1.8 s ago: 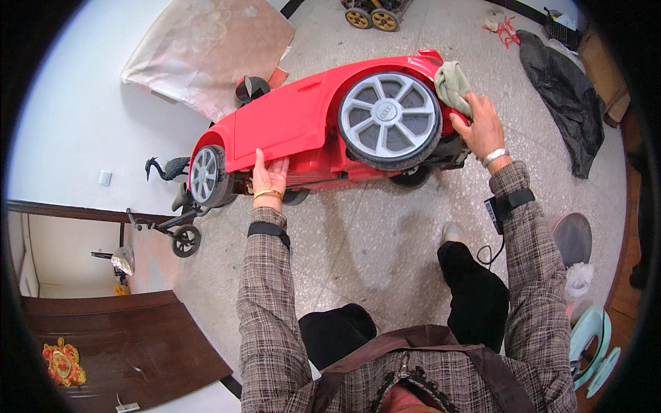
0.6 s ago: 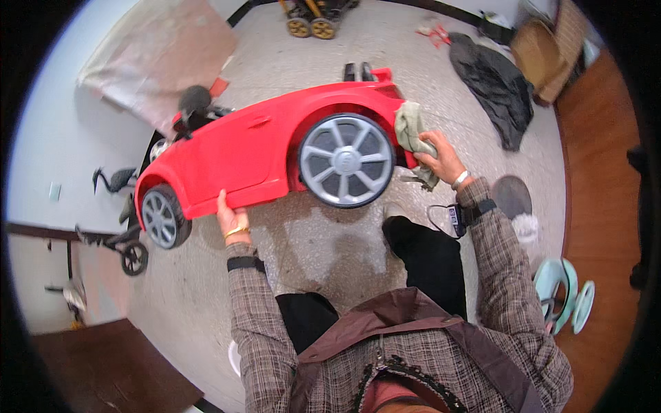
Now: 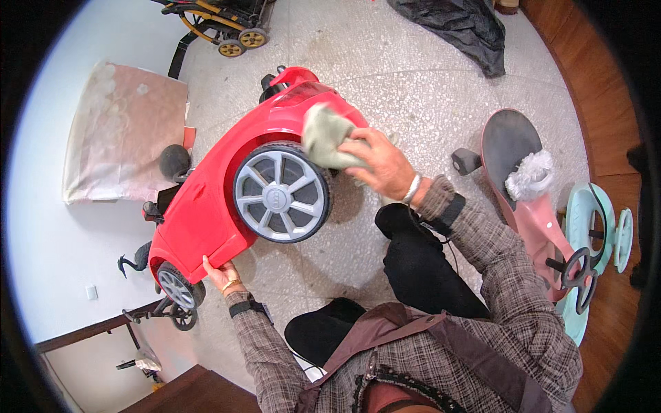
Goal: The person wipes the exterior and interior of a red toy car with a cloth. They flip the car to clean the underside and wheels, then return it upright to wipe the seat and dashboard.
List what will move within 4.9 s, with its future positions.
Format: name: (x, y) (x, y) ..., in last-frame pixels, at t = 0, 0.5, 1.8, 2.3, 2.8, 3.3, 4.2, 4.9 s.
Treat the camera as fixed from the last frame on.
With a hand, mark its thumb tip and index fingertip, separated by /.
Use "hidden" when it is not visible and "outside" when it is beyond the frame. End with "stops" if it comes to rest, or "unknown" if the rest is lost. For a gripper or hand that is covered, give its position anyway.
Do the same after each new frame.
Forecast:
red ride-on toy car: (236, 181) (234, 184) (232, 201) (211, 210) (204, 215) (204, 216) (199, 217) (197, 220)
pale green cloth: (328, 136) (318, 138) (294, 112) (223, 156) (221, 186) (198, 171) (213, 254) (172, 248)
left hand: (201, 257)/(203, 249) (200, 258)/(202, 252) (216, 258)/(215, 252) (221, 250)/(219, 244) (223, 245)/(223, 237) (223, 246)/(224, 237) (231, 245)/(233, 230) (230, 244)/(230, 235)
right hand: (354, 169)/(348, 149) (345, 162)/(339, 151) (328, 113)/(305, 109) (240, 140)/(230, 150) (232, 171)/(222, 177) (184, 159)/(191, 160) (222, 243)/(210, 254) (181, 244)/(167, 245)

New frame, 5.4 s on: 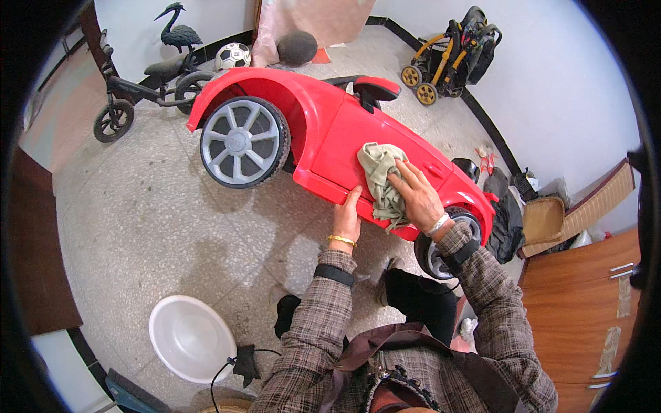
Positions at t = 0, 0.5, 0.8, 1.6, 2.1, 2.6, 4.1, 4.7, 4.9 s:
red ride-on toy car: (359, 139) (356, 141) (353, 135) (348, 127) (346, 142) (348, 142) (343, 149) stops
pale green cloth: (383, 178) (311, 117) (292, 92) (189, 125) (256, 72) (326, 120) (290, 93) (313, 174) (359, 156)
left hand: (359, 188)/(355, 177) (364, 193)/(360, 184) (367, 192)/(366, 188) (371, 201)/(373, 200) (366, 199)/(363, 193) (364, 201)/(364, 199) (359, 210)/(356, 203) (348, 203)/(342, 192) (348, 201)/(343, 189)
right hand: (406, 194)/(391, 174) (328, 127)/(318, 104) (306, 89)/(291, 75) (207, 124)/(201, 122) (270, 78)/(264, 72) (341, 139)/(334, 112) (296, 79)/(301, 84) (341, 194)/(328, 177) (380, 169)/(376, 151)

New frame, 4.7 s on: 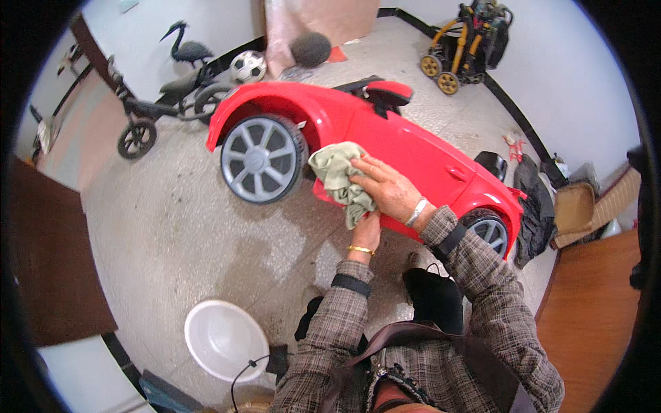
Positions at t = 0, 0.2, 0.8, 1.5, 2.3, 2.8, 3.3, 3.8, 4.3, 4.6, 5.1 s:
red ride-on toy car: (372, 147) (371, 148) (370, 154) (374, 157) (385, 168) (381, 159) (375, 158) (388, 167) (391, 168) (387, 166) (393, 165)
pale green cloth: (340, 176) (383, 154) (373, 117) (325, 177) (353, 130) (467, 181) (367, 137) (470, 191) (533, 305) (559, 302) (447, 341)
left hand: (378, 201)/(371, 190) (377, 200)/(371, 187) (376, 200)/(368, 188) (376, 205)/(366, 189) (373, 205)/(363, 184) (375, 206)/(363, 186) (378, 206)/(368, 188) (373, 203)/(360, 183) (353, 193)/(344, 177) stops
right hand: (369, 193)/(354, 177) (405, 166)/(398, 148) (364, 90)/(360, 85) (342, 202)/(333, 194) (369, 151)/(359, 128) (482, 170)/(477, 155) (371, 146)/(362, 121) (484, 202)/(480, 186) (546, 304)/(550, 298) (570, 307)/(576, 302) (449, 342)/(444, 335)

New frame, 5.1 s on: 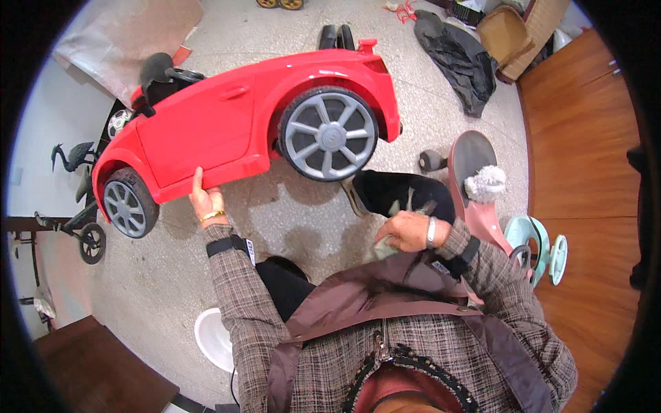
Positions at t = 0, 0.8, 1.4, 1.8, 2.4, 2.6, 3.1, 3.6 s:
red ride-on toy car: (219, 116) (233, 117) (250, 132) (247, 157) (241, 174) (239, 181) (245, 186) (242, 178)
pale green cloth: (390, 240) (405, 88) (392, 99) (396, 127) hidden hidden hidden hidden
left hand: (199, 169)/(188, 163) (195, 183)/(192, 178) (187, 208)/(198, 197) (205, 242)/(214, 226) (230, 252)/(235, 240) (240, 253)/(243, 243) (252, 256)/(256, 248) (268, 237)/(274, 234)
right hand: (393, 240)/(382, 234) (407, 72)/(410, 68) (375, 75)/(371, 54) (381, 101)/(367, 86) (370, 121)/(349, 107) (369, 126)/(347, 113) (369, 135)/(352, 121) (363, 137)/(346, 121)

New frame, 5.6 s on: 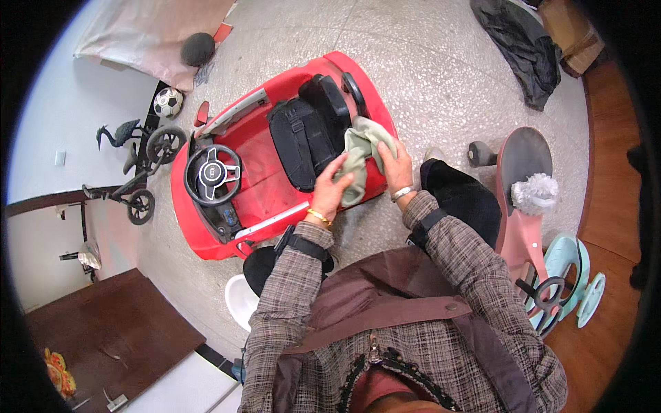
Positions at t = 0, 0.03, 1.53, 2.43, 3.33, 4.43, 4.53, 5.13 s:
pale green cloth: (362, 153) (364, 153) (316, 178) (351, 155) (354, 179) (363, 132) (367, 137) (367, 126)
left hand: (348, 176)/(345, 158) (355, 175)/(352, 156) (339, 202)/(331, 186) (307, 196)/(310, 189) (368, 227)/(371, 218) (373, 199)/(365, 172) (362, 192)/(349, 166) (381, 196)/(370, 161)
right hand: (382, 145)/(384, 139) (379, 146)/(382, 139) (329, 194)/(328, 180) (378, 117)/(379, 102) (367, 128)/(368, 113) (336, 63)/(341, 66) (340, 63)/(352, 63) (350, 74)/(356, 70)

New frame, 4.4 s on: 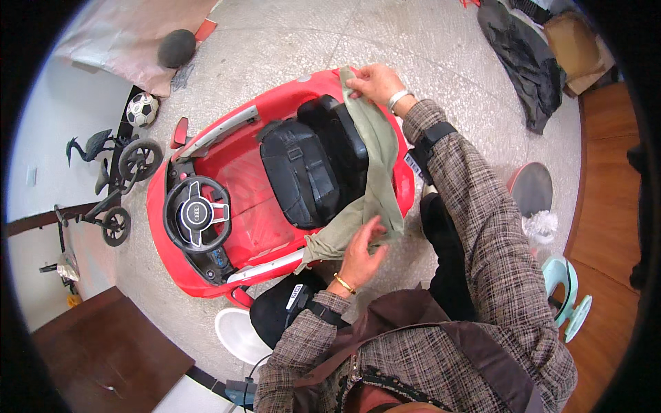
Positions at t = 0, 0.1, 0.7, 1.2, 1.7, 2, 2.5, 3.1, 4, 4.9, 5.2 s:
pale green cloth: (378, 170) (380, 175) (384, 164) (382, 158) (377, 159) (365, 146) (367, 143) (347, 148) (319, 118) (221, 102) (167, 79)
left hand: (386, 246)/(377, 216) (374, 238)/(360, 210) (394, 242)/(383, 204) (397, 232)/(389, 190) (395, 223)/(384, 187) (400, 236)/(393, 200) (383, 208)/(384, 191) (346, 99)/(324, 89) (285, 73)/(274, 72) (141, 55)/(134, 58) unknown
right hand: (349, 82)/(353, 85) (356, 83)/(366, 82) (369, 99)/(375, 94) (350, 100)/(351, 92) (341, 95)/(339, 91) (330, 72)/(330, 70) (377, 94)/(375, 89) (382, 203)/(369, 179) (366, 201)/(360, 180) (368, 194)/(359, 173) (397, 189)/(385, 180)

